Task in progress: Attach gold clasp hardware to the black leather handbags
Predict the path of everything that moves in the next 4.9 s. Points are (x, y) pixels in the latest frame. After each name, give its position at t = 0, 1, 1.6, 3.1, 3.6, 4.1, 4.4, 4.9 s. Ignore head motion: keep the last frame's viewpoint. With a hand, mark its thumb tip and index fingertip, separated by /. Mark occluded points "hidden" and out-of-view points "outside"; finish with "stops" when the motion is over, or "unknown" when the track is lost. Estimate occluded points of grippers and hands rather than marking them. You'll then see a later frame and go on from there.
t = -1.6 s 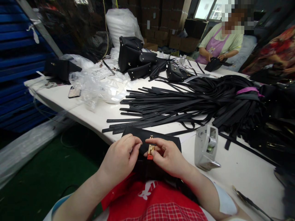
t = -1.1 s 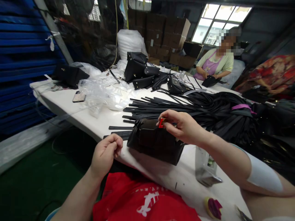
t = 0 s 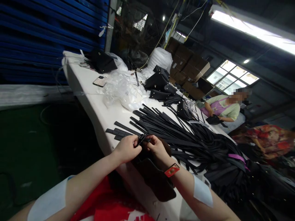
black leather handbag with gold clasp: (154, 169) (155, 167) (156, 165) (151, 158) (154, 154) (156, 152) (166, 147) (157, 150)
left hand: (138, 146)/(135, 146) (141, 142)/(136, 144) (140, 140)/(134, 143) (117, 140)/(113, 145) (110, 135)/(107, 152) (116, 142)/(110, 159) (122, 139)/(120, 148) (131, 153)/(134, 153)

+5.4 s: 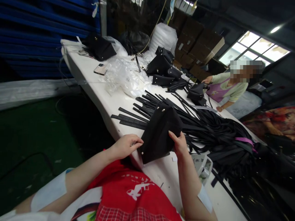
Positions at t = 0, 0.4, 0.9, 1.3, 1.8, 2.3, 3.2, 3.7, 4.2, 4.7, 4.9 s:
black leather handbag with gold clasp: (160, 133) (161, 134) (160, 133) (160, 133) (159, 136) (160, 136) (158, 138) (158, 140) stops
left hand: (142, 145)/(144, 146) (142, 155)/(142, 154) (144, 150)/(141, 156) (144, 152)/(141, 156) (142, 140)/(138, 141) (144, 149)/(139, 153) (149, 122)/(145, 122) (157, 117)/(158, 114) (156, 117)/(160, 117) (143, 112)/(143, 111) (140, 110)/(140, 112)
right hand: (170, 133)/(171, 127) (170, 133)/(172, 127) (170, 132)/(172, 127) (169, 132)/(172, 127) (170, 134)/(171, 128) (170, 135)/(172, 130) (168, 138)/(169, 132) stops

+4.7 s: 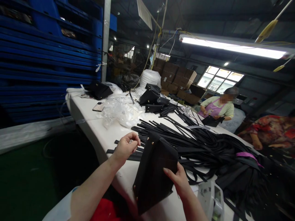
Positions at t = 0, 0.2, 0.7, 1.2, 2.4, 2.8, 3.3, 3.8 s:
left hand: (138, 143)/(138, 142) (135, 142)/(136, 144) (143, 141)/(138, 142) (144, 140)/(141, 140) (145, 139)/(148, 139) stops

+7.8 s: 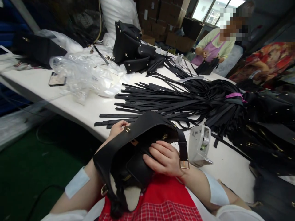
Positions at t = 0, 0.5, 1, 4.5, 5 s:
black leather handbag with gold clasp: (136, 157) (131, 158) (150, 131) hidden hidden
black leather handbag with gold clasp: (137, 65) (137, 65) (137, 65) (136, 79) (156, 94)
black leather handbag with gold studs: (126, 44) (126, 44) (126, 44) (114, 60) (104, 69)
right hand: (150, 159)/(144, 160) (146, 159)/(141, 160) (173, 136)/(166, 131) (144, 75)/(142, 75) (149, 83)/(154, 82)

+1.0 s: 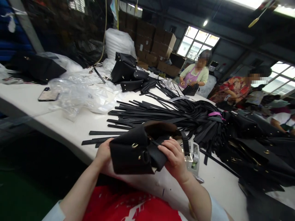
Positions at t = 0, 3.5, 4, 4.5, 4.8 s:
black leather handbag with gold clasp: (132, 86) (126, 95) (146, 112) (139, 145) (141, 141)
black leather handbag with gold studs: (123, 69) (111, 81) (101, 88) stops
right hand: (165, 153)/(157, 148) (138, 95)/(137, 95) (143, 104)/(147, 102) (145, 162)/(144, 142) (147, 162)/(146, 143)

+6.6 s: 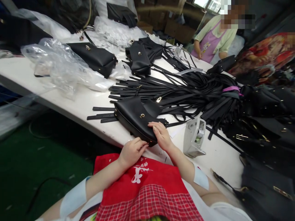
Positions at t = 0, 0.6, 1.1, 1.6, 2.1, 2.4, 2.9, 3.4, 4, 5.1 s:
black leather handbag with gold clasp: (139, 118) (139, 119) (140, 121) (139, 135) (131, 140) (131, 140) (130, 141) (131, 138) (130, 126) hidden
left hand: (147, 145)/(147, 146) (147, 149)/(148, 152) (129, 130)/(125, 133) (119, 128)/(117, 137) (129, 153)/(132, 149) (131, 153)/(131, 152) (129, 158)/(127, 160) (130, 173)/(126, 179) (78, 148)/(70, 158) (88, 147)/(93, 143)
right hand: (154, 128)/(148, 127) (151, 129)/(148, 126) (149, 118)/(150, 114) (141, 122)/(143, 124) (137, 140)/(141, 140) (137, 141)/(141, 141) (133, 150)/(139, 150) (137, 143)/(145, 143) (149, 147)/(139, 146) unknown

